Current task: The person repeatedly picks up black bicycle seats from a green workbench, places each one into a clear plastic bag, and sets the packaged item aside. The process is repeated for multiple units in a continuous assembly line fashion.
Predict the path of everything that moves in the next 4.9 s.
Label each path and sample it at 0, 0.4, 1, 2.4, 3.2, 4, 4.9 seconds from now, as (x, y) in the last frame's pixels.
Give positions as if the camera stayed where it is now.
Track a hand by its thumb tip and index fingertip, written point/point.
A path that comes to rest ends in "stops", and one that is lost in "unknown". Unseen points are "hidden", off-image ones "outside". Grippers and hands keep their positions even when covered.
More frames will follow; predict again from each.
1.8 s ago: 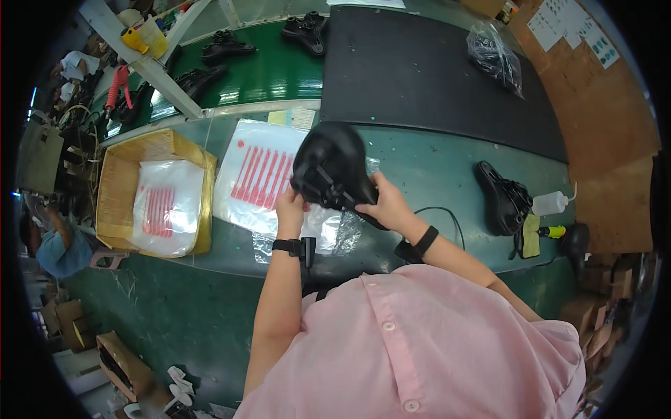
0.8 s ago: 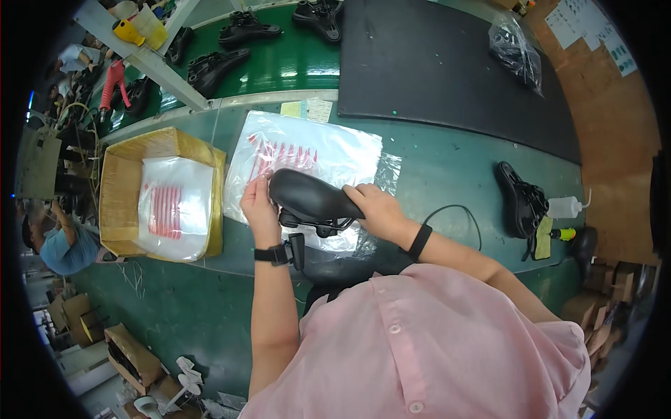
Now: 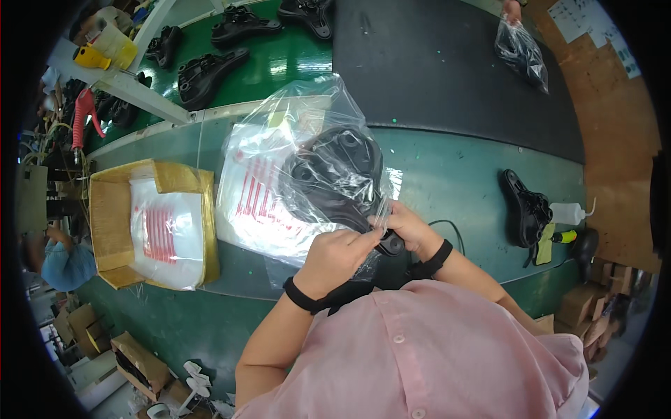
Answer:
black bicycle seat: (338, 180) (371, 151) (499, 46) (560, 46) (560, 46) (560, 46) hidden
black bicycle seat: (308, 14) (308, 14) (308, 14) (456, 187) (480, 215) (414, 193) (358, 161)
clear plastic bag: (323, 168) (369, 149) (482, 29) (552, 40) (552, 40) (552, 40) hidden
clear plastic bag: hidden hidden (299, 194) (299, 194) (299, 194) (308, 201) (301, 223)
left hand: (359, 245)/(369, 228) (364, 256)/(372, 248) (370, 226)/(368, 186) (340, 209)/(337, 208) (346, 224)/(338, 205) (328, 221)/(321, 226) (240, 224)/(242, 218)
right hand: (371, 219)/(367, 212) (402, 205)/(384, 203) (447, 39)/(446, 39) (462, 232)/(481, 198) (502, 285)/(442, 266) (426, 228)/(430, 211) (363, 200)/(366, 179)

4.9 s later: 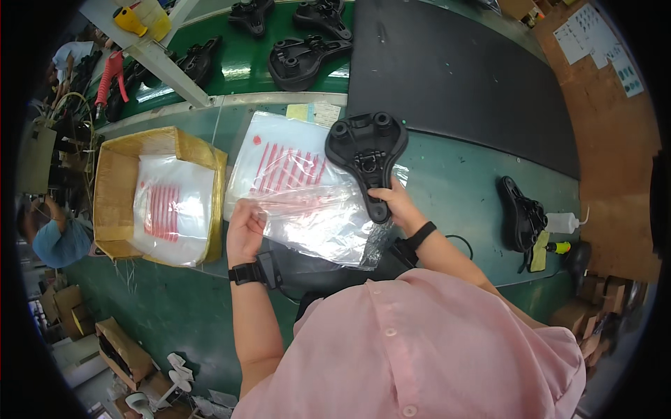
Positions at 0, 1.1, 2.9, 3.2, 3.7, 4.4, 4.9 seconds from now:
black bicycle seat: (367, 155) (385, 149) (506, 44) stops
black bicycle seat: (302, 61) (302, 61) (442, 175) (428, 171) (332, 188) (327, 211) (348, 168)
clear plastic bag: (309, 209) (396, 164) (503, 40) stops
clear plastic bag: hidden (304, 182) (316, 194) (319, 197) (314, 196) (330, 192) (368, 174)
left hand: (250, 206)/(252, 201) (460, 253)/(466, 241) (344, 211)/(337, 215) (332, 209)/(330, 211) (342, 224)/(343, 218) (284, 197)/(291, 194) (422, 283)/(438, 265)
right hand: (370, 192)/(372, 174) (406, 180)/(409, 159) (449, 222)/(468, 206) (432, 217)/(427, 201) (354, 225)/(349, 210) (382, 231)/(376, 207) (370, 208)/(371, 196)

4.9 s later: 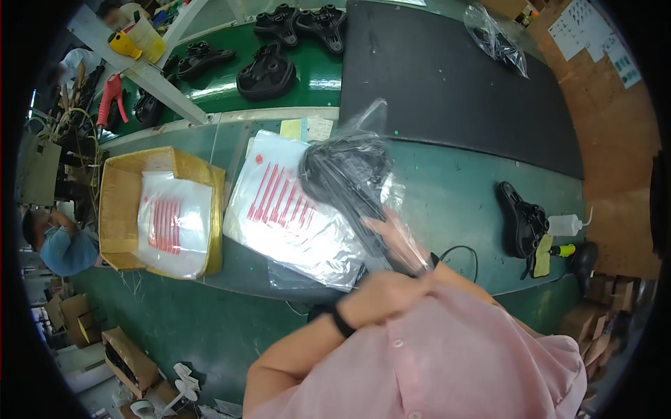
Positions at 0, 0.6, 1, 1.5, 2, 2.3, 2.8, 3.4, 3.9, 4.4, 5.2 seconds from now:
black bicycle seat: (348, 180) (537, 74) (537, 74) (537, 74) (537, 74) (537, 74) (537, 74) (537, 74) hidden hidden hidden
black bicycle seat: (323, 25) (323, 25) (322, 19) (392, 114) (444, 230) (456, 204) (438, 197) (365, 162) (316, 206) (384, 144) (519, 66)
black bicycle seat: (265, 74) (265, 74) (265, 74) (265, 74) (265, 74) (265, 74) (265, 74) (265, 74) (265, 74) (265, 74) (311, 71)
clear plastic bag: (359, 189) (535, 71) (535, 71) (535, 71) (535, 71) (535, 71) (535, 71) (535, 71) hidden hidden hidden
clear plastic bag: hidden (310, 191) (310, 191) (310, 191) (310, 191) (310, 191) (315, 197) (309, 211) (316, 205) (397, 161) (515, 63)
left hand: (415, 296)/(431, 278) (330, 244)/(318, 208) (339, 245)/(324, 220) (355, 223)/(353, 186) (390, 215)/(381, 189) (362, 223)/(352, 209) (334, 205)/(332, 213) (241, 207)/(248, 203) (291, 213)/(295, 204) (422, 273)/(435, 253) (361, 245)/(363, 237)
right hand: (365, 221)/(368, 209) (378, 55)/(390, 48) (335, 37)/(346, 32) (434, 150)/(389, 159) (472, 279)/(458, 267) (456, 254)/(479, 231) (439, 240)/(432, 226) (362, 201)/(368, 182) (357, 238)/(351, 212) (393, 177)/(398, 169) (328, 63)/(330, 65)

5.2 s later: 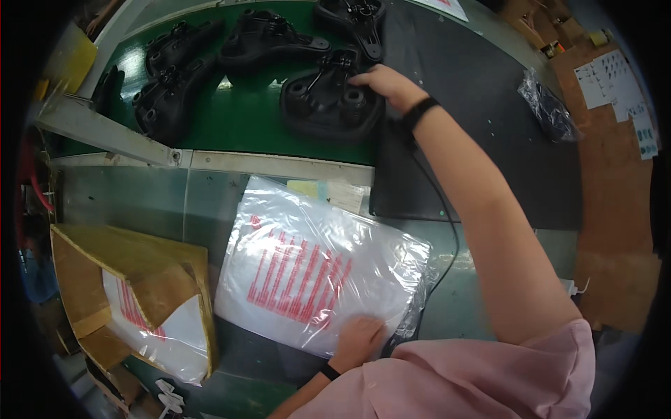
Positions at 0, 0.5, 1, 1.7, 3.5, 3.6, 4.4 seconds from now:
black bicycle seat: (331, 100) (466, 263) (447, 268) (440, 263) (418, 214) (426, 203) (537, 100)
black bicycle seat: (267, 42) (267, 42) (267, 42) (267, 42) (267, 42) (267, 42) (318, 36)
clear plastic bag: (323, 267) (326, 278) (322, 274) (316, 257) (420, 232) (427, 227) (532, 96)
left hand: (379, 332)/(383, 324) (345, 324)/(335, 332) (364, 304)/(357, 304) (372, 288)/(373, 283) (468, 385)/(493, 365) (463, 381)/(486, 360) (369, 331)/(368, 305)
right hand: (352, 84)/(351, 86) (468, 296)/(467, 286) (455, 309)/(458, 298) (429, 302)/(422, 295) (458, 280)/(449, 263) (476, 265)/(466, 250) (338, 71)/(352, 40)

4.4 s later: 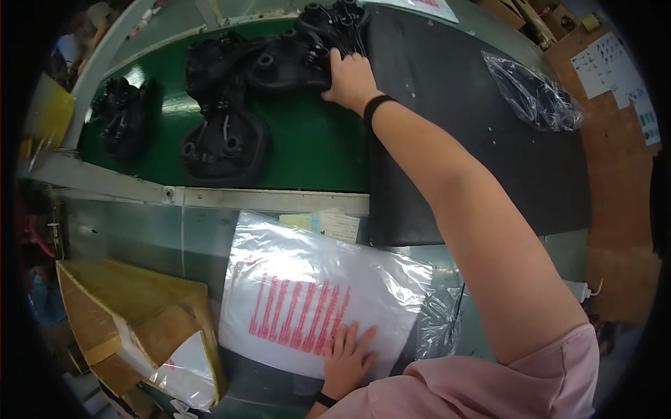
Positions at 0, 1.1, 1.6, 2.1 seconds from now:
black bicycle seat: (291, 65) outside (529, 391) (524, 391)
clear plastic bag: (438, 323) (438, 323) (425, 331) (393, 393)
left hand: (376, 356)/(373, 331) (440, 391)/(445, 369) (425, 357)/(434, 342) (391, 409)/(394, 396)
right hand: (326, 94)/(337, 60) (498, 402)/(478, 382) (479, 356)/(506, 325) (476, 353)/(487, 322)

